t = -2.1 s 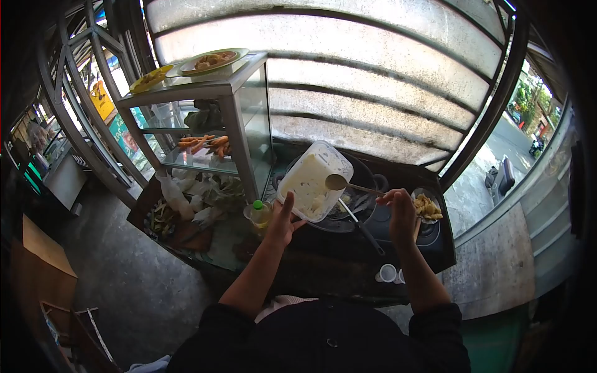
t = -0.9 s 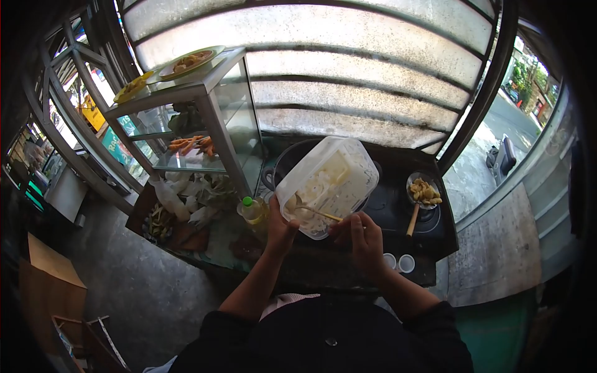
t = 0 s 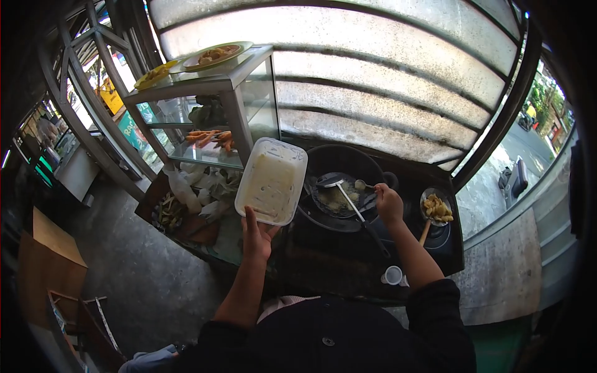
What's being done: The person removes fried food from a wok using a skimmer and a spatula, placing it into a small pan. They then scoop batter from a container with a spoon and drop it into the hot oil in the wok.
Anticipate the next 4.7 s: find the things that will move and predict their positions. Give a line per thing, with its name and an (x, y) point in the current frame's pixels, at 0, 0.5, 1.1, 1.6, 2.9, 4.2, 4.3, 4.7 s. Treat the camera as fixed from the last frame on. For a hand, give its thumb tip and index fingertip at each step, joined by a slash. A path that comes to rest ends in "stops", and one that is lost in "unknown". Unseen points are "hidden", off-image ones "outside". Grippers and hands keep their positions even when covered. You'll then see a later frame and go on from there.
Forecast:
white plastic batter container: (287, 185) (255, 186) (305, 180) (330, 195) (371, 223) (304, 214) (297, 213) (259, 193)
long metal spoon: (370, 187) (368, 181) (376, 157) (369, 195) (366, 255) (278, 253) (281, 246) (302, 220)
right hand: (380, 187)/(379, 188) (376, 183)/(375, 184) (418, 161)/(405, 162) (388, 206)/(388, 204) (379, 283)/(385, 273) (304, 270)/(306, 268) (320, 252)/(311, 259) (354, 236)/(337, 237)

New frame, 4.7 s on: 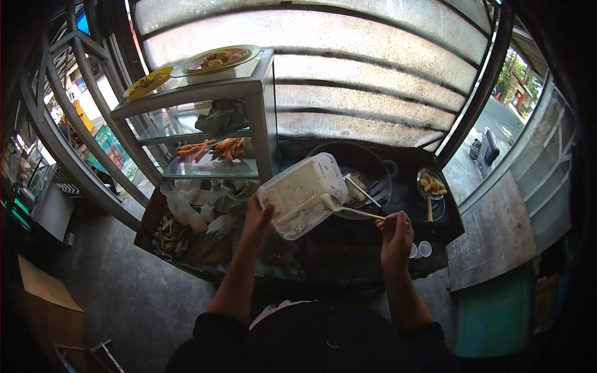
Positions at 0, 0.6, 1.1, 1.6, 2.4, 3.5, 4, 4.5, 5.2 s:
white plastic batter container: (301, 195) (242, 246) (238, 239) (234, 211) (297, 193) (280, 204) (279, 206) (270, 204) (275, 206)
long metal spoon: (355, 211) (356, 205) (359, 193) (373, 184) (316, 186) (288, 201) (299, 193) (296, 208) (302, 208)
left hand: (276, 208)/(265, 192) (225, 256)/(243, 256) (227, 250)/(236, 251) (222, 240)/(219, 234) (255, 219)/(263, 200) (225, 216)/(245, 196) (227, 217)/(242, 196) (236, 218)/(234, 195) (238, 219)/(239, 193)
right hand: (404, 213)/(391, 218) (371, 199)/(371, 201) (370, 200)/(371, 198) (394, 190)/(389, 193) (347, 200)/(346, 198) (314, 220)/(316, 217) (326, 220)/(327, 217) (321, 222)/(323, 219) (317, 232)/(319, 225)

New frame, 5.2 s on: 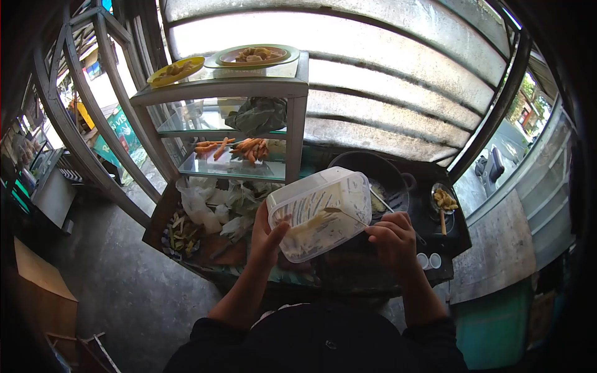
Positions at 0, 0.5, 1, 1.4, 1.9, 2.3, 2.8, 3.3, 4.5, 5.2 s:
white plastic batter container: (319, 214) (322, 208) (326, 206) (326, 208) (325, 209) (321, 207) (304, 204) (314, 207) stops
long metal spoon: (351, 217) (355, 210) (342, 217) (345, 216) (313, 231) (314, 234) (331, 205) (317, 220) (361, 206) (341, 220)
left hand: (284, 225)/(278, 198) (278, 226)/(275, 198) (286, 228)/(283, 204) (286, 235)/(281, 205) (280, 238)/(281, 208) (274, 247)/(276, 208) (256, 250)/(260, 210) (262, 253)/(266, 210) (257, 240)/(266, 200) (255, 235)/(267, 199)
right hand: (364, 242)/(367, 234) (374, 241)/(376, 235) (349, 238)/(349, 228) (349, 239)/(351, 227) (323, 261)/(324, 243) (329, 264)/(330, 251) (349, 245)/(350, 234) (357, 235)/(353, 229) (387, 226)/(381, 220) (374, 234)/(369, 228)

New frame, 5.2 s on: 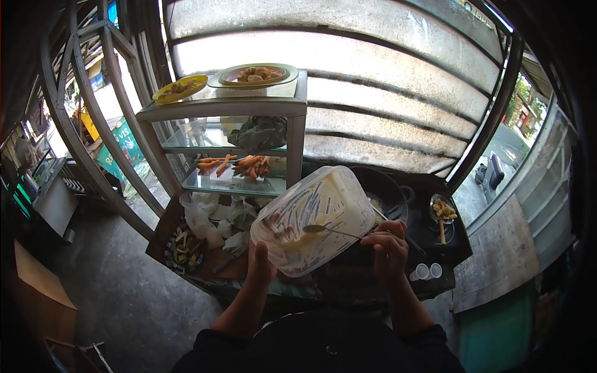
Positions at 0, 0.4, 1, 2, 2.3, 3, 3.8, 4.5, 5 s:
white plastic batter container: (313, 220) (312, 223) (317, 222) (311, 220) (302, 223) (312, 233) (319, 231) (322, 216) (341, 209)
long metal spoon: (339, 232) (339, 209) (354, 221) (333, 232) (330, 232) (348, 237) (342, 250) (329, 242) (361, 226)
left hand: (257, 246)/(269, 213) (255, 250)/(266, 214) (269, 251)/(269, 213) (266, 248)/(261, 213) (254, 253)/(251, 217) (272, 264)/(261, 223) (274, 264)/(267, 221) (286, 254)/(275, 216) (303, 249)/(290, 204)
right hand: (370, 244)/(365, 239) (374, 235)/(369, 230) (371, 247)/(374, 239) (358, 248)/(359, 240) (354, 248)/(355, 241) (357, 260)/(362, 252) (362, 275)/(363, 267) (354, 249)/(357, 245) (382, 247)/(384, 240)

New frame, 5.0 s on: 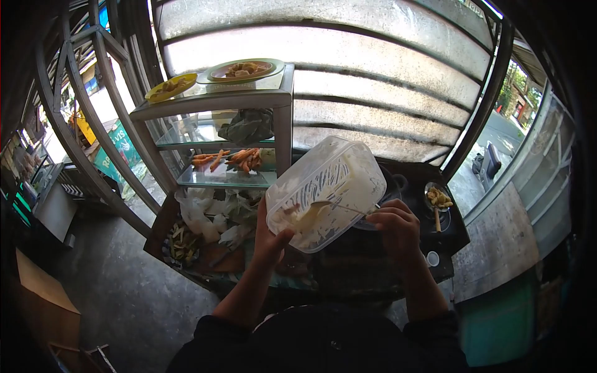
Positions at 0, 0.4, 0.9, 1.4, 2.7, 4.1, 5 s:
white plastic batter container: (326, 193) (340, 182) (353, 173) (328, 166) (273, 197) (278, 197) (310, 210)
long metal spoon: (345, 208) (340, 210) (360, 200) (383, 192) (353, 209) (374, 202) (334, 213)
left hand: (287, 232)/(276, 190) (298, 194)/(299, 171) (343, 156)/(338, 166) (307, 167)/(312, 168) (236, 218)/(258, 209) (245, 219)/(260, 207) (270, 220)/(276, 203)
right hand: (368, 229)/(369, 221) (373, 216)/(368, 218) (399, 200)/(387, 205) (420, 195)/(409, 199) (363, 216)/(362, 215) (388, 205)/(384, 205) (360, 216)/(359, 214)

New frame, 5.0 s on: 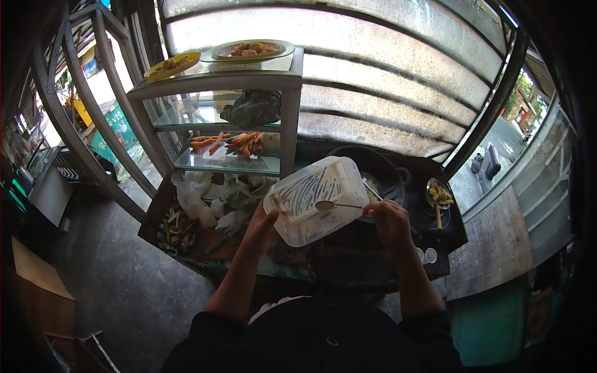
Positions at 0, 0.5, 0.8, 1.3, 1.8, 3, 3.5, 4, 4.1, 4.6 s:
white plastic batter container: (316, 200) (268, 211) (245, 248) (255, 240) stops
long metal spoon: (343, 205) (284, 224) (258, 246) (268, 240) hidden hidden hidden hidden hidden hidden
metal spatula with black handle: (380, 198) (380, 198) (380, 198) (387, 202) (402, 192) (410, 189) (407, 196) (407, 198) (409, 194) (404, 203)
left hand: (275, 210)/(280, 192) (227, 220)/(244, 211) (228, 261)/(231, 263) (242, 261)/(246, 265) (278, 285)/(280, 286) (291, 300)/(294, 298) stops
right hand: (370, 210)/(369, 208) (360, 229)/(359, 209) (406, 227)/(406, 217) (411, 236)/(418, 219) (421, 220)/(421, 216) (427, 212)/(428, 200) (428, 218)/(420, 213) (429, 219)/(421, 215) (431, 216)/(423, 212) (428, 220)/(420, 216)

